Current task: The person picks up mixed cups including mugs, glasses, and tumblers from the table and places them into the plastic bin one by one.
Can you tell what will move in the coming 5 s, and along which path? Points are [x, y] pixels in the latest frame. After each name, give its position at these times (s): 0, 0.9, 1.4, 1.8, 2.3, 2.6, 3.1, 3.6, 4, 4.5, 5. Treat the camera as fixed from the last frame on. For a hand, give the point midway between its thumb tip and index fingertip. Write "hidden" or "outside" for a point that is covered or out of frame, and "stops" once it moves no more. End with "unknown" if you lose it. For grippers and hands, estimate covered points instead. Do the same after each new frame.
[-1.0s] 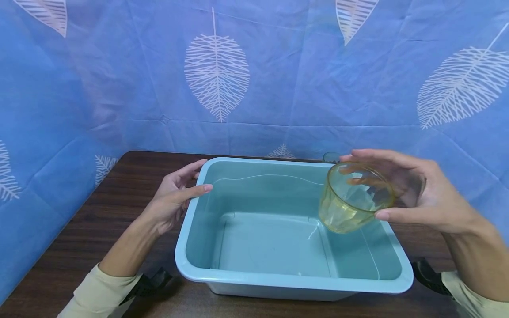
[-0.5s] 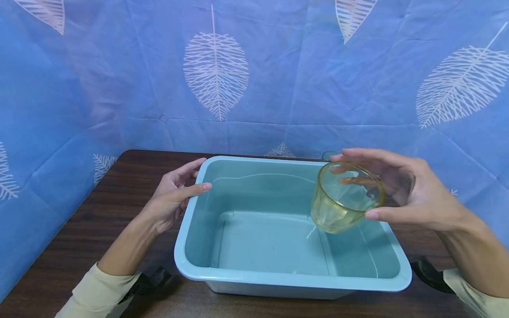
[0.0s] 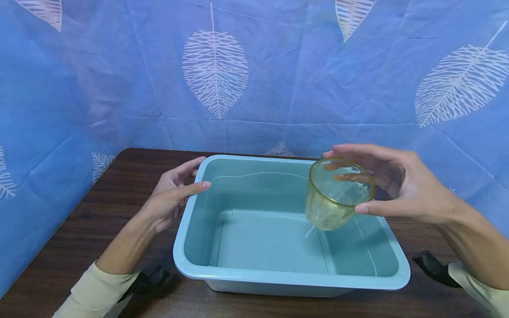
yellow transparent cup: [338, 193] [311, 192] [304, 192] [300, 192] [293, 190] [284, 188] [267, 191] [259, 195] [248, 196] [237, 201] [232, 211]
right hand: [351, 180] [321, 177] [312, 175] [307, 175] [298, 173] [289, 174] [271, 178] [259, 179] [248, 183] [239, 189] [234, 200]

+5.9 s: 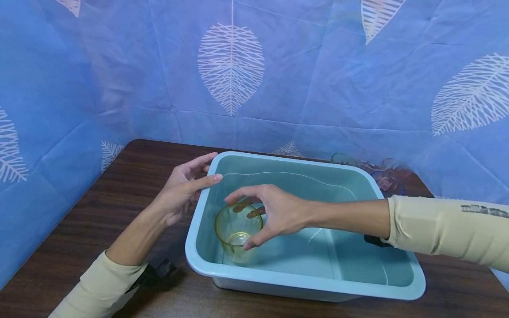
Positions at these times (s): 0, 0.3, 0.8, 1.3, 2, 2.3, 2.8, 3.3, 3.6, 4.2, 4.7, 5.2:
yellow transparent cup: [239, 232] [235, 236] [234, 239] [237, 243] stops
right hand: [239, 223] [235, 229] [233, 235] [244, 197] [284, 169] [304, 157] [327, 151] [336, 156] [342, 154] [368, 153] [373, 157] [382, 160]

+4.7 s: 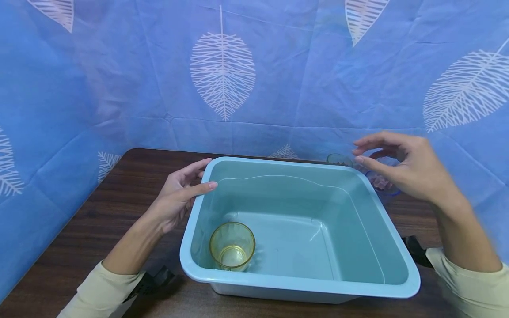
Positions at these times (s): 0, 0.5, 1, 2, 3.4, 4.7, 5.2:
right hand: [362, 156] [371, 158] [379, 159] [397, 155] [393, 170] [386, 181] [389, 179]

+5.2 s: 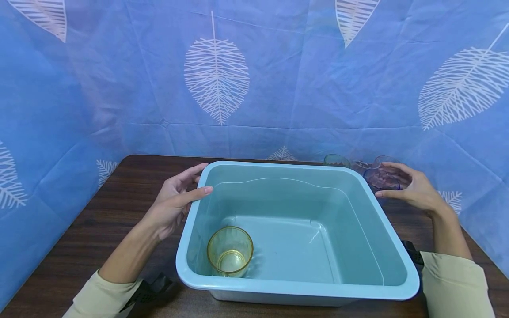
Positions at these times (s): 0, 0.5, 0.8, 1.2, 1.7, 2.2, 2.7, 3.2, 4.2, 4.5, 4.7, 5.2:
blue transparent cup: [383, 184] [385, 183] [386, 183] [387, 182] [389, 183] [393, 181] [393, 180] [394, 179] [393, 176] [394, 175] stops
right hand: [386, 178] [392, 174] [394, 172] [394, 172] [397, 171] [403, 168] [403, 167] [403, 166] [404, 163] [406, 162] [407, 161] [409, 159]

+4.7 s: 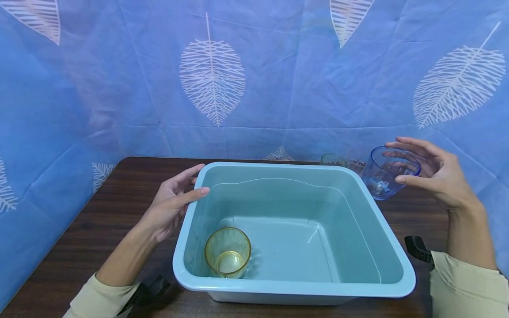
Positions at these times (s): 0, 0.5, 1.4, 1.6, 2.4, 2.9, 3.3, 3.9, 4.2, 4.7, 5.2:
blue transparent cup: [391, 173] [393, 171] [395, 171] [394, 171] [398, 170] [400, 171] [402, 171] [403, 169] [409, 168] [418, 168] [422, 171]
right hand: [402, 160] [405, 158] [407, 157] [407, 158] [411, 156] [412, 156] [415, 154] [418, 153] [422, 152] [435, 149] [440, 153]

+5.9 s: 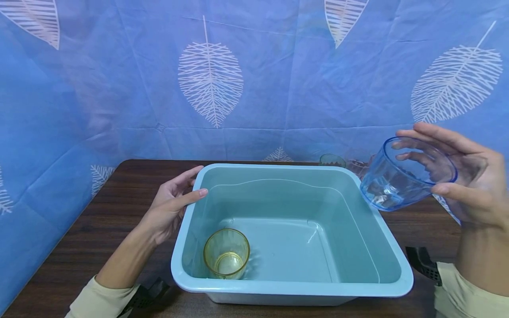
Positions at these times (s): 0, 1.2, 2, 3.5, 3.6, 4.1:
blue transparent cup: [407, 174] [374, 179] [359, 187] [344, 200] [344, 201] [336, 208]
right hand: [425, 155] [389, 163] [371, 173] [354, 187] [353, 188] [345, 195]

